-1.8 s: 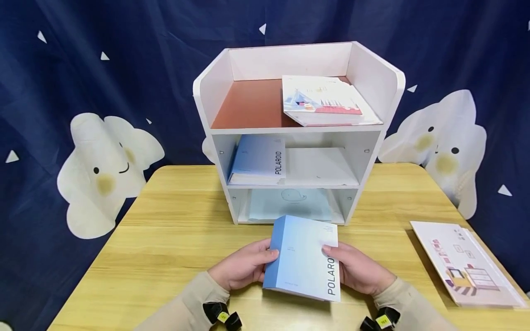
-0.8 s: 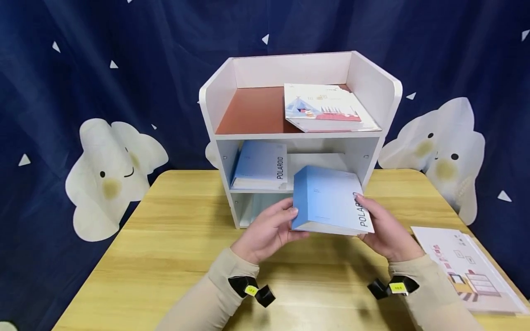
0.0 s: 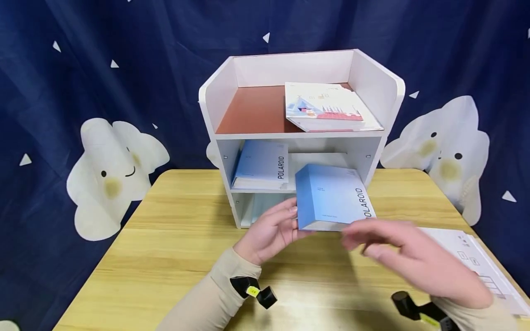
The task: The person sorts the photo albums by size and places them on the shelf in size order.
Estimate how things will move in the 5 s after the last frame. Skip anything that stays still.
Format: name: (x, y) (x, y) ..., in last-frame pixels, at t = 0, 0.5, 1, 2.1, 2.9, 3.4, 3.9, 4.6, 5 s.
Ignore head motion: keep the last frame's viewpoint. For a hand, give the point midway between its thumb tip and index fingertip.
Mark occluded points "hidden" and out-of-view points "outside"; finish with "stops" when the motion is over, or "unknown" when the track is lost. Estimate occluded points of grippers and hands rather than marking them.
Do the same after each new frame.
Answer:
blue Polaroid photo album: (333, 196) (332, 189) (328, 172) (326, 166) stops
white album with living room illustration: (470, 262) (470, 262) (470, 262) (470, 262) (470, 262) (470, 262) (452, 271) (405, 273) (384, 274)
left hand: (305, 205) (305, 202) (305, 206) (308, 219) (304, 224) (268, 237) (258, 241) stops
right hand: (357, 236) (321, 235) (321, 222) (324, 221) (335, 227) (394, 237) (440, 254) unknown

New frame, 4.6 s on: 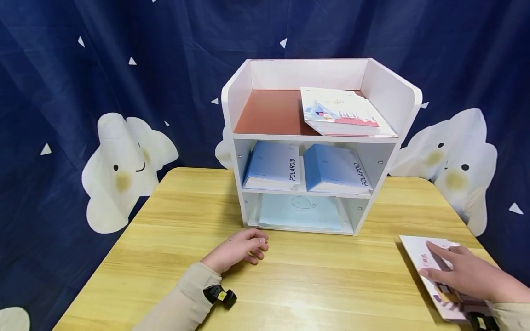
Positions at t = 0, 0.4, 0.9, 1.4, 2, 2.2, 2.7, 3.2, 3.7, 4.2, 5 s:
white album with living room illustration: (417, 277) (395, 277) (339, 277) (301, 273) (299, 272) (299, 272) (297, 270) (295, 267) (296, 279) (299, 276) (288, 199)
left hand: (265, 240) (265, 241) (266, 241) (266, 242) (265, 246) (266, 251) (273, 252) (273, 255) (281, 262) (284, 256) (257, 215)

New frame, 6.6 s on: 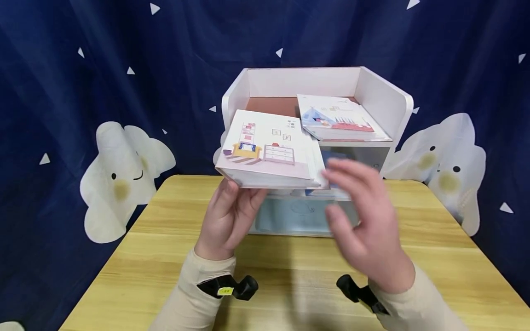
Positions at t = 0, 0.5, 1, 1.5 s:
white album with living room illustration: (269, 147) (273, 134) (269, 117) (268, 116)
left hand: (240, 166) (250, 163) (250, 166) (274, 174)
right hand: (319, 187) (266, 198) (260, 175) (291, 173)

